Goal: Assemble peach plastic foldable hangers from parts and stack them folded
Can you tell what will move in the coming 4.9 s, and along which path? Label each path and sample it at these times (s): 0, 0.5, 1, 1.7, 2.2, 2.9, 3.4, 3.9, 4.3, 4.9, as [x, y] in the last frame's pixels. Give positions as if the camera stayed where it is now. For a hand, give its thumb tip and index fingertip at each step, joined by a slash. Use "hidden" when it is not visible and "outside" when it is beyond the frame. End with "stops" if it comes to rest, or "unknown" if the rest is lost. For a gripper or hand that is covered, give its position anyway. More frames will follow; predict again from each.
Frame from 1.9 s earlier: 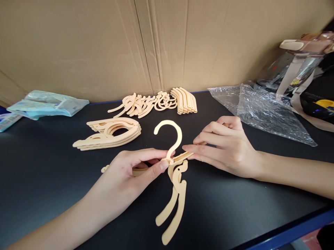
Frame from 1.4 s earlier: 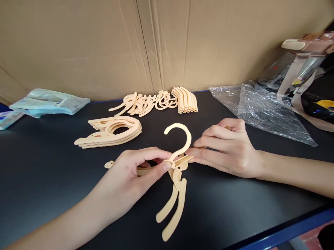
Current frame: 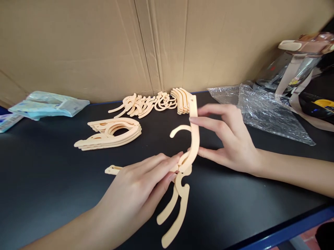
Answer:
peach foldable hanger body with hook: [184, 160] [192, 148] [189, 144] [190, 141] [191, 145] [197, 149] [198, 149] [200, 147] [198, 148] [191, 150]
peach curved hanger extension arm: [172, 199] [172, 199] [172, 199] [158, 178] [164, 164] [158, 162] [159, 173] [159, 175] [161, 182] [157, 174]
left hand: [170, 171]/[186, 159] [169, 168]/[182, 156] [162, 156]/[168, 145] [166, 172]/[164, 171] [150, 169]/[159, 161] [155, 159]/[156, 162] [178, 181]/[153, 181] [172, 176]/[154, 183] [168, 172]/[168, 171] [161, 163]/[165, 163]
right hand: [190, 146]/[187, 124] [191, 152]/[189, 138] [186, 144]/[191, 141] [192, 138]/[187, 136] [193, 160]/[192, 157] [198, 168]/[194, 162] [199, 167]/[192, 163] [193, 132]/[190, 130] [196, 133]/[187, 130] [197, 145]/[196, 158]

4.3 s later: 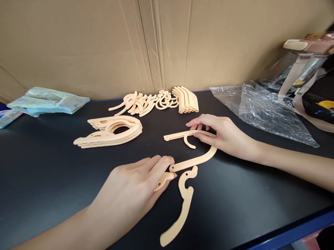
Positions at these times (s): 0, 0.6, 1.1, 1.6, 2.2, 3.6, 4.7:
peach foldable hanger body with hook: [199, 148] [193, 150] [191, 150] [191, 152] [191, 153] [191, 156] [191, 157]
peach curved hanger extension arm: [162, 181] [157, 174] [154, 166] [160, 159] [160, 165] [164, 171] [99, 181]
left hand: [168, 171]/[168, 171] [162, 162]/[165, 162] [165, 160]/[159, 158] [163, 162]/[156, 171] [169, 167]/[156, 173] [169, 173]/[156, 180] [169, 176]/[158, 180]
right hand: [197, 133]/[188, 129] [198, 144]/[198, 158] [194, 169]/[202, 164] [198, 173]/[203, 166] [197, 175]/[200, 167] [198, 176]/[202, 170] [196, 176]/[203, 170]

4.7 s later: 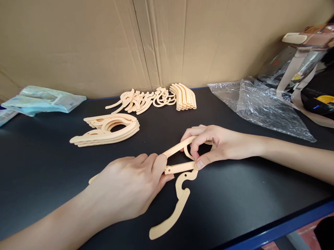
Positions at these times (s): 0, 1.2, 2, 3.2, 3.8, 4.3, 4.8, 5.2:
peach foldable hanger body with hook: [188, 154] [198, 152] [197, 147] [191, 149] [186, 155] [178, 154] [171, 151] [163, 152]
peach curved hanger extension arm: [95, 178] [149, 134] [172, 154] [172, 152] [167, 149] [171, 135] [166, 133] [164, 131]
left hand: [165, 172]/[155, 177] [156, 174]/[170, 168] [168, 173]/[167, 164] [153, 162]/[173, 159] [154, 159]/[173, 156] [161, 159]/[169, 142] [165, 167]/[172, 152] [165, 164]/[167, 146]
right hand: [193, 172]/[200, 166] [190, 138]/[191, 144] [190, 128]/[181, 126] [189, 140]/[180, 140] [191, 149]/[175, 150] [192, 155]/[175, 154] [191, 149]/[176, 145] [195, 165]/[178, 167]

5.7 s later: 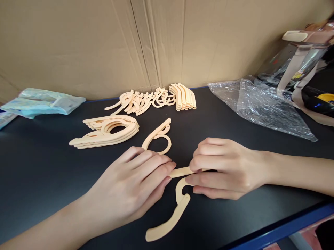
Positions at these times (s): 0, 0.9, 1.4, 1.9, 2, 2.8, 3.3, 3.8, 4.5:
peach foldable hanger body with hook: [159, 153] [148, 149] [145, 142] [146, 148] [146, 149] [146, 149] [147, 148] [146, 145] [150, 151]
peach curved hanger extension arm: [161, 132] [151, 131] [152, 131] [151, 130] [152, 130] [152, 129] [154, 128] [150, 124] [151, 124]
peach curved hanger extension arm: [179, 209] [213, 174] [212, 152] [202, 153] [201, 155] [202, 156] [204, 163] [221, 155] [210, 164]
left hand: [165, 174]/[175, 170] [161, 167]/[150, 167] [178, 163]/[179, 162] [180, 170]/[182, 173] [182, 169]/[180, 175] [183, 170]/[179, 176] [185, 171]/[179, 180] [178, 159]/[177, 163] [188, 175]/[181, 182]
right hand: [194, 187]/[191, 180] [208, 171]/[214, 171] [213, 156]/[217, 160] [205, 156]/[208, 161] [204, 157]/[205, 162] [206, 159]/[196, 160] [208, 171]/[196, 164] [205, 167]/[204, 154] [204, 164]/[219, 170]

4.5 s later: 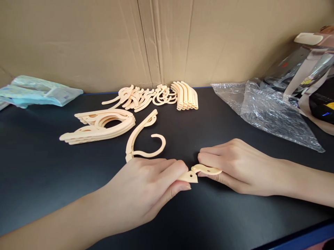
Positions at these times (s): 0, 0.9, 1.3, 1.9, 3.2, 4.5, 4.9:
peach foldable hanger body with hook: [145, 151] [147, 153] [148, 154] [148, 153] [153, 138] [164, 167] [162, 163]
peach curved hanger extension arm: [149, 123] [152, 123] [154, 124] [154, 123] [156, 123] [162, 124] [163, 124]
peach curved hanger extension arm: [210, 170] [209, 180] [209, 182] [209, 183] [213, 180] [186, 173] [188, 182]
left hand: [185, 181]/[177, 188] [187, 183]/[179, 186] [186, 184]/[183, 184] [186, 185]/[181, 188] [177, 168]/[179, 165] [166, 146]/[166, 134] [157, 136]/[165, 131]
right hand: [203, 169]/[218, 178] [200, 185]/[213, 184] [199, 187]/[215, 184] [200, 181]/[215, 185] [204, 187]/[219, 181] [206, 207]/[194, 186] [210, 202]/[192, 195]

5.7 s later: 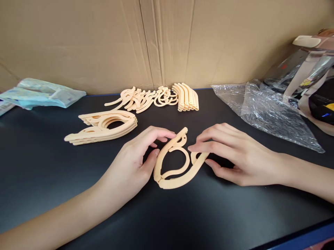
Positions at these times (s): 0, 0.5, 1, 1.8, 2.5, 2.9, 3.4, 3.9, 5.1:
peach foldable hanger body with hook: [177, 163] [194, 165] [190, 177] [160, 168] [100, 116] [101, 116] [100, 118] [102, 119] [103, 119]
peach curved hanger extension arm: [178, 142] [181, 151] [171, 179] [140, 175] [81, 124] [82, 124] [81, 124] [84, 126] [85, 126]
peach curved hanger extension arm: [194, 158] [194, 146] [179, 159] [133, 135] [84, 110] [86, 111] [85, 112] [88, 114] [88, 114]
left hand: [161, 146]/[177, 139] [171, 163]/[181, 141] [185, 195]/[192, 146] [155, 181]/[167, 139] [105, 129]/[104, 101] [103, 129]/[105, 102] [107, 132]/[102, 99] [103, 131]/[97, 101] unknown
right hand: [208, 158]/[191, 153] [207, 145]/[193, 137] [205, 173]/[186, 153] [210, 139]/[213, 146] [215, 142]/[204, 156] [207, 143]/[202, 156] [209, 137]/[196, 144] [213, 140]/[202, 151] [211, 139]/[203, 151]

